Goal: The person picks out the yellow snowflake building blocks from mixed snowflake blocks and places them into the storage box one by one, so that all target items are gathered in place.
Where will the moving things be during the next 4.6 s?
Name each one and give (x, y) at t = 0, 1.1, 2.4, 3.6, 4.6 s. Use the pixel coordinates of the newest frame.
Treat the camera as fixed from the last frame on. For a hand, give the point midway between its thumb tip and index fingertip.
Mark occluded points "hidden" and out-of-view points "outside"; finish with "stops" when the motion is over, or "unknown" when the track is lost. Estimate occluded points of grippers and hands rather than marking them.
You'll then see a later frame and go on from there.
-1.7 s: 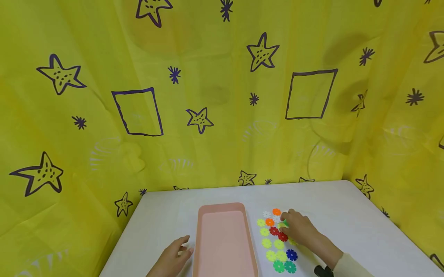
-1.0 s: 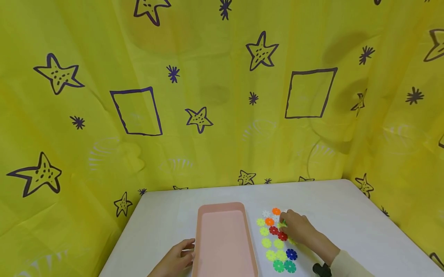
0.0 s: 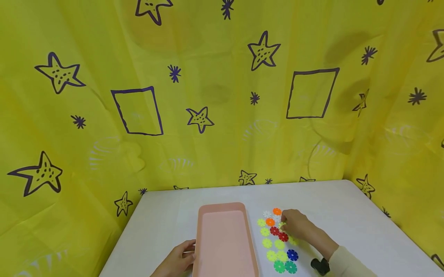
yellow snowflake block: (281, 225) (277, 218) (222, 217) (212, 223) (209, 224)
right hand: (285, 228) (283, 219) (228, 218) (217, 221) (214, 224)

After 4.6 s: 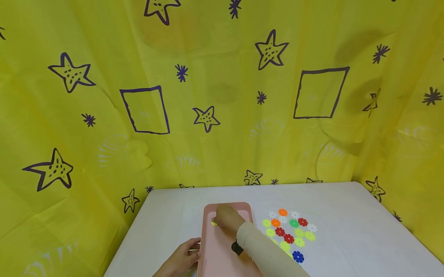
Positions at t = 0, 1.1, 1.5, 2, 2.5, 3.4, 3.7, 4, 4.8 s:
yellow snowflake block: (267, 223) (267, 223) (267, 223) (266, 223) (266, 222) (270, 221) (270, 220) (270, 218) (264, 211)
right hand: (219, 223) (268, 211) (272, 224) (271, 225) (273, 223) (278, 222) (278, 222) (279, 222) (272, 215)

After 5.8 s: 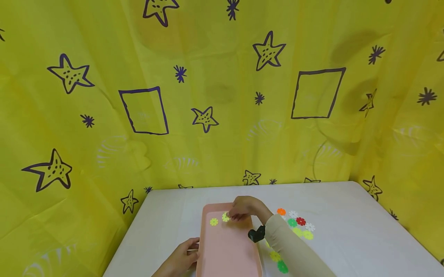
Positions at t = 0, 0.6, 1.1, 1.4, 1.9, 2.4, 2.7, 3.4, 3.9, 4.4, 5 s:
yellow snowflake block: (226, 217) (216, 229) stops
right hand: (233, 218) (223, 231) (220, 233) (221, 232) (228, 223) (256, 214) (267, 225) (272, 232) stops

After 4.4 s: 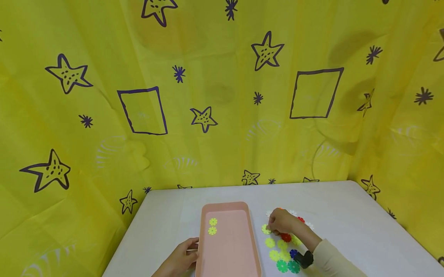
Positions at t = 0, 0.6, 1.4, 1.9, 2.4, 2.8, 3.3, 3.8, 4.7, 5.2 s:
yellow snowflake block: (266, 229) (266, 228) (261, 215) (243, 208) (224, 218) (214, 232) (213, 239) stops
right hand: (273, 231) (274, 230) (268, 218) (251, 211) (230, 219) (222, 232) (220, 240) (219, 242) (231, 224) (262, 224)

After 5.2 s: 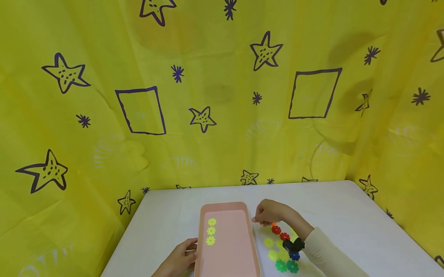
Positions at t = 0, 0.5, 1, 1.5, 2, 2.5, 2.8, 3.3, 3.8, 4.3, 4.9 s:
yellow snowflake block: (268, 242) (268, 242) (268, 241) (267, 240) (269, 238) (270, 233) (266, 226) (244, 216) (224, 224) (213, 239) (212, 251)
right hand: (260, 224) (275, 239) (272, 242) (273, 239) (277, 239) (278, 236) (273, 229) (251, 220) (231, 226) (219, 241) (220, 252)

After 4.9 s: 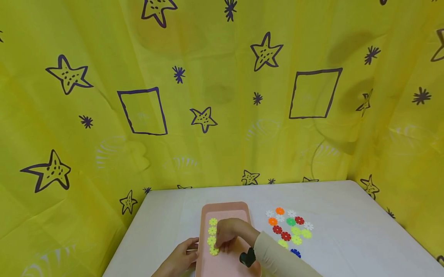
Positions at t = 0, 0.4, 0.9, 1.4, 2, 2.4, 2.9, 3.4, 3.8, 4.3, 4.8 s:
yellow snowflake block: (307, 234) (307, 234) (307, 234) (307, 234) (307, 234) (307, 234) (307, 234) (308, 235) (310, 235) (311, 238) (314, 243)
right hand: (221, 251) (220, 253) (221, 252) (241, 227) (295, 227) (310, 232) (313, 235) (312, 236) (315, 238) (315, 241) (321, 243)

